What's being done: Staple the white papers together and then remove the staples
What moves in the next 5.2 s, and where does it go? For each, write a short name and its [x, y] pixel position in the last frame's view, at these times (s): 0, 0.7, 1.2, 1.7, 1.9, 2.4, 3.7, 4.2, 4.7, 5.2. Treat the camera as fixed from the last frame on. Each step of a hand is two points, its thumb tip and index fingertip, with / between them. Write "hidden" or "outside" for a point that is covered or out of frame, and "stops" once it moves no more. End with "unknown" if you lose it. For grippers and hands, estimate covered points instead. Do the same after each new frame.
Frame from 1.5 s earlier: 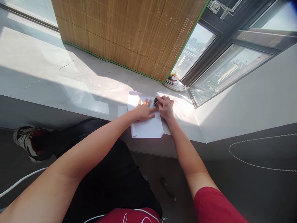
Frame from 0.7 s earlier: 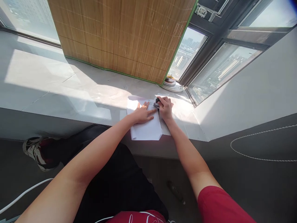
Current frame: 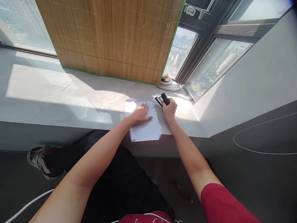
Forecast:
black stapler: [163, 100] [139, 104] [141, 108] [141, 108] [141, 109] [139, 109] [129, 104] [126, 111] [129, 111] [129, 111]
left hand: [150, 116]/[150, 108] [127, 102]/[130, 101] [127, 100]/[131, 100] [128, 102]/[131, 102] [127, 101]/[130, 101] [124, 101]/[125, 98] [113, 96]/[118, 96] [106, 87]/[123, 86] [114, 88]/[128, 89] [125, 111]/[128, 105]
right hand: [163, 101]/[164, 101] [138, 108]/[141, 106] [147, 107]/[149, 106] [146, 112]/[145, 108] [151, 108]/[147, 105] [151, 109]/[146, 105] [141, 106]/[141, 103] [137, 104]/[138, 104] [127, 101]/[125, 103] [164, 92]/[162, 93]

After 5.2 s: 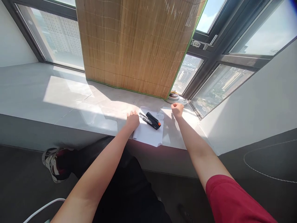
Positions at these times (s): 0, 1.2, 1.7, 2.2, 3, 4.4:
black stapler: [152, 121] [152, 121] [152, 121] [152, 121] [158, 121] [158, 121]
small strip of staples: hidden hidden [129, 104] [136, 105] hidden hidden
right hand: [172, 106]/[171, 107] [133, 108]/[132, 107] [127, 104]/[129, 102] [137, 104]/[138, 101] [154, 123]/[154, 118] [153, 123]/[153, 118]

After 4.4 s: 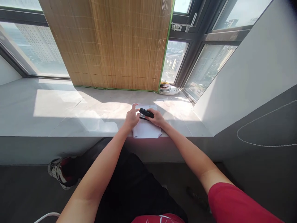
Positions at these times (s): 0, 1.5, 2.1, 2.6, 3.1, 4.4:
black stapler: [146, 114] [121, 112] [121, 112] [121, 112] [121, 112] [143, 113]
stack of white papers: [147, 124] [168, 119] [158, 118] [124, 119] [145, 121] [145, 121]
left hand: [137, 115]/[139, 105] [131, 116]/[133, 115] [126, 108]/[131, 109] [105, 106]/[111, 106] [104, 106]/[110, 106] [131, 113]/[134, 115]
right hand: [145, 117]/[145, 112] [175, 103]/[177, 107] [153, 104]/[153, 103] [121, 104]/[121, 100] [153, 102]/[155, 106] [143, 119]/[145, 115]

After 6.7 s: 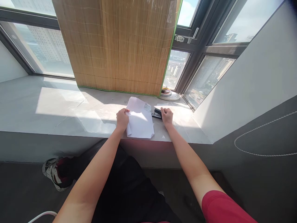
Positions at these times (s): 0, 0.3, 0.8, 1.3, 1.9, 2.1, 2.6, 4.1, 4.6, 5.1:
black stapler: [157, 113] [157, 114] [156, 114] [154, 115] [153, 115] [152, 116] [152, 116] [156, 114] [162, 112] [151, 114]
stack of white papers: [140, 119] [141, 122] [141, 124] [147, 132] [148, 133] [148, 133] [148, 133] [147, 132] [145, 130] [147, 125]
left hand: [125, 115]/[130, 112] [128, 118]/[131, 116] [151, 127]/[152, 122] [153, 129]/[154, 121] [154, 129]/[155, 121] [154, 129]/[155, 121] [154, 129]/[156, 121] [153, 129]/[155, 122] [147, 126]/[148, 126] [147, 125]/[142, 118]
right hand: [162, 108]/[162, 114] [158, 108]/[159, 114] [154, 111]/[154, 111] [153, 111]/[152, 112] [153, 111]/[152, 111] [153, 111]/[151, 111] [152, 112]/[151, 112] [158, 109]/[156, 109] [162, 111]/[164, 111] [149, 114]/[151, 113]

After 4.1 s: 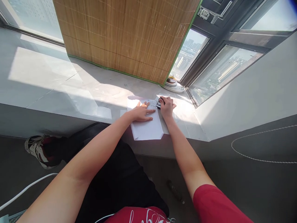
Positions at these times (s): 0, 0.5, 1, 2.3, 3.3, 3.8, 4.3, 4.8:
black stapler: [161, 103] [166, 102] [154, 103] [150, 106] [148, 102] [150, 105] stops
stack of white papers: [146, 121] [145, 119] [146, 114] stops
left hand: [153, 119]/[155, 112] [147, 115]/[148, 115] [146, 114]/[142, 106] [132, 92]/[133, 94] [136, 94]/[138, 95] [136, 89]/[134, 90] [152, 104]/[146, 104] [137, 88]/[137, 97]
right hand: [161, 99]/[159, 98] [165, 102]/[167, 102] [152, 103]/[153, 102] [158, 106]/[154, 104] [152, 106]/[147, 102] [148, 108]/[150, 106] [148, 110]/[147, 108] [172, 88]/[169, 89]

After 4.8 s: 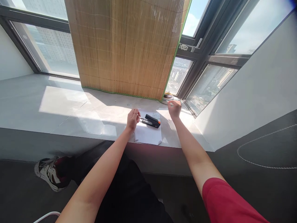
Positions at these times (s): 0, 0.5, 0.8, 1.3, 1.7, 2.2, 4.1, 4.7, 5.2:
black stapler: [151, 121] [151, 121] [151, 121] [151, 121] [151, 121] [151, 121] [153, 121] [156, 123] [170, 116]
left hand: [138, 108]/[139, 115] [138, 111]/[138, 114] [125, 110]/[126, 109] [128, 111]/[130, 111] [130, 116]/[131, 117] [137, 111]/[138, 114] unknown
right hand: [169, 104]/[167, 104] [169, 113]/[168, 111] [165, 119]/[165, 116] [166, 119]/[164, 118] [166, 119]/[164, 118] [165, 119]/[164, 118] [150, 124]/[150, 118] [154, 126]/[153, 119] [169, 117]/[170, 113]

